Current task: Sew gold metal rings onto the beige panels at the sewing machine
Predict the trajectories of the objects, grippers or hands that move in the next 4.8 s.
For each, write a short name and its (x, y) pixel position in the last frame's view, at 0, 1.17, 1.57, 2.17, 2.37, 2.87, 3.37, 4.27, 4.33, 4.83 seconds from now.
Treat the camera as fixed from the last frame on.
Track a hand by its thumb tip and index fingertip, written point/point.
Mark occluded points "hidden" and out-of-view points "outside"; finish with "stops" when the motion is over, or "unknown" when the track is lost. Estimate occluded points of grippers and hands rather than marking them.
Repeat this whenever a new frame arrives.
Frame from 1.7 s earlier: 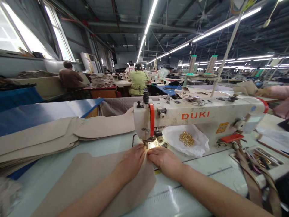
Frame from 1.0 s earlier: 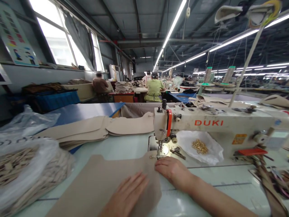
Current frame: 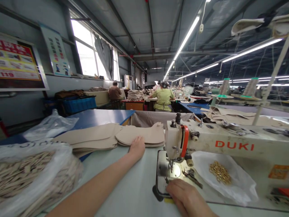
beige panel: (141, 133) (136, 138) stops
beige panel: (88, 134) (67, 166) outside outside outside outside outside (121, 190) (115, 188) (115, 188)
small beige strip: hidden hidden hidden hidden hidden hidden (15, 174) (153, 165) (154, 164) (155, 165)
left hand: (142, 145)/(143, 140) (101, 179)/(116, 161) unknown
right hand: (171, 195)/(164, 196) (170, 198)/(163, 196) (161, 212)/(155, 199) (156, 204)/(153, 191) (156, 206)/(154, 191) (156, 205)/(153, 191) (156, 204)/(153, 191) (187, 194)/(179, 189) (201, 180)/(193, 177) (213, 169)/(209, 173)

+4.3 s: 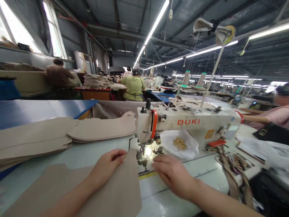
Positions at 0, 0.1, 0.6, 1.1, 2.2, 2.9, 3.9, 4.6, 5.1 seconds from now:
beige panel: (84, 190) (71, 191) stops
small beige strip: (125, 154) (126, 153) (128, 153) (127, 154) (135, 164) (134, 162) (133, 162) (134, 162) (134, 165)
left hand: (125, 157)/(128, 156) (125, 157)/(128, 156) (127, 157)/(130, 157) (127, 157)/(130, 156) (130, 167)/(132, 170) (131, 165)/(132, 168) (133, 164)/(131, 166) (135, 163)/(131, 168) (136, 165)/(133, 163)
right hand: (157, 168)/(151, 167) (168, 154)/(162, 154) (176, 144)/(174, 148) (176, 143)/(174, 148) (136, 163)/(137, 163) (137, 163)/(136, 167) (138, 162)/(138, 163) (138, 163)/(134, 166) (132, 167)/(135, 166)

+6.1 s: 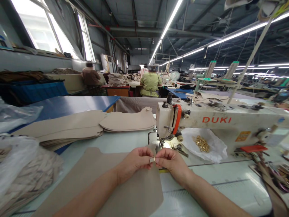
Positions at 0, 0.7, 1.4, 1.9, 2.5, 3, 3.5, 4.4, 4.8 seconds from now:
beige panel: (99, 175) (99, 175) (99, 175) (99, 175) (99, 175) (99, 175) (99, 175) (103, 187) (106, 184)
small beige strip: (152, 160) (152, 159) (155, 157) (154, 156) (155, 156) (156, 158) (155, 158) (156, 154) (158, 156)
left hand: (156, 162)/(153, 160) (151, 161)/(150, 160) (154, 159)/(153, 152) (153, 157)/(151, 157) (155, 158)/(155, 161) (153, 160)/(153, 163) (148, 155)/(153, 152) (153, 157)/(155, 163) (153, 157)/(155, 162)
right hand: (154, 159)/(158, 160) (159, 163)/(157, 165) (159, 159)/(159, 162) (157, 158)/(158, 157) (159, 159)/(157, 162) stops

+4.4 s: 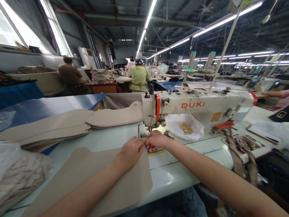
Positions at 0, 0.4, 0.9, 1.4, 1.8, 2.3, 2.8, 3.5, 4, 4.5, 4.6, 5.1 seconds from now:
beige panel: (94, 172) (96, 170) (96, 167) (97, 164) (98, 161) (99, 160) (97, 163) (94, 167) (110, 153) (113, 147) (114, 147) (113, 151)
small beige strip: (144, 142) (146, 143) (146, 144) (145, 143) (144, 144) (145, 145) (144, 144) (144, 144) (151, 137) (151, 134) stops
left hand: (142, 145)/(144, 150) (141, 145)/(144, 149) (141, 145)/(143, 149) (141, 145)/(143, 150) (142, 143)/(144, 148) (143, 143)/(144, 148) (143, 144)/(145, 148) (141, 146)/(145, 147) (149, 138)/(153, 139) (150, 135)/(152, 137) stops

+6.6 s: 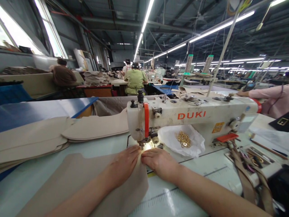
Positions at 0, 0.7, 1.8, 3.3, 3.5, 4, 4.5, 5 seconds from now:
beige panel: (84, 180) (83, 180) (25, 184) (93, 130) stops
beige panel: (29, 137) (29, 137) (29, 137) outside (1, 144) (86, 200) (90, 206) (85, 211)
left hand: (137, 157)/(143, 153) (138, 155)/(143, 152) outside/(26, 189) (39, 140)/(32, 140) (6, 135)/(11, 139) outside outside unknown
right hand: (143, 166)/(142, 165) (143, 164)/(142, 164) (138, 176)/(127, 170) (143, 169)/(133, 164) (143, 169)/(133, 166) (136, 181)/(129, 173) (122, 198)/(117, 189) (123, 197)/(118, 189)

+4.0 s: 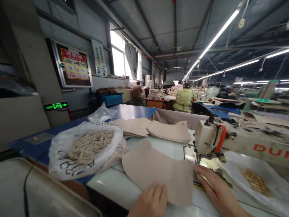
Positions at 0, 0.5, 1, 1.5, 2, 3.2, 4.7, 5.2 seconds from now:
beige panel: (158, 172) (160, 177) (159, 178) (154, 173) (165, 156) stops
small beige strip: hidden hidden hidden (122, 126) (197, 168) (193, 161) stops
left hand: (156, 190)/(165, 181) (146, 183)/(152, 176) (102, 142)/(104, 142) (125, 128)/(122, 128) (195, 163)/(194, 162) stops
right hand: (199, 179)/(192, 171) (186, 185)/(181, 177) (186, 185)/(181, 178) (187, 183)/(180, 175) (197, 171)/(193, 175) (233, 161)/(233, 156) (245, 173)/(244, 178) (246, 170)/(240, 171)

